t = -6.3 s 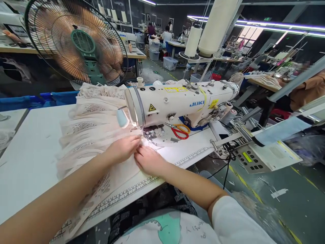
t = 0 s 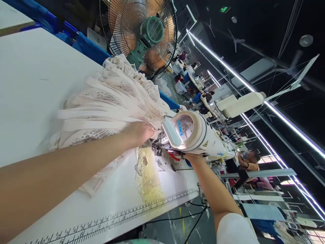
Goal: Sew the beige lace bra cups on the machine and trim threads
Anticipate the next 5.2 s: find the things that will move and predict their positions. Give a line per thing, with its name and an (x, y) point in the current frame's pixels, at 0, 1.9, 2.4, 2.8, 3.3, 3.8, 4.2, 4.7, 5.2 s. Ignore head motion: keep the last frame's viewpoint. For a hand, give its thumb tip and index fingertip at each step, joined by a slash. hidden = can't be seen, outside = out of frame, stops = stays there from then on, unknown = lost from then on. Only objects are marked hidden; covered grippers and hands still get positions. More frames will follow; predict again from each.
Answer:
red and orange scissors: (174, 155) hidden outside outside (147, 241) (150, 230) outside outside outside
chain of beige lace bra cups: (107, 115) hidden (101, 115) (83, 127) (82, 130) (92, 131) stops

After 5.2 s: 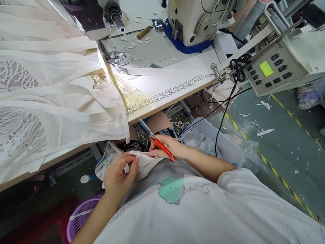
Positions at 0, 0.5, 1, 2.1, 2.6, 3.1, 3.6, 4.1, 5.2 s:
red and orange scissors: (157, 142) (151, 146) (157, 144) (160, 155) (164, 154) (155, 156) (155, 159) (145, 156) (166, 159)
single beige lace bra cup: (118, 161) (119, 164) (117, 166) (111, 171) (111, 169) (119, 167) (119, 161) (119, 168) (112, 172)
left hand: (135, 158)/(136, 161) (142, 161)/(142, 160) (142, 159)/(139, 158) (145, 159)/(146, 157) (136, 160)/(134, 165) (131, 172)/(127, 161) (141, 163)/(141, 164) (123, 163)/(120, 161) (134, 159)/(132, 165)
right hand: (146, 157)/(155, 151) (154, 152)/(153, 146) (158, 153)/(160, 147) (147, 163)/(157, 154) (152, 162)/(161, 154) (150, 163)/(150, 156) (143, 170)/(147, 157) (126, 173)/(138, 156) (162, 174)/(170, 160)

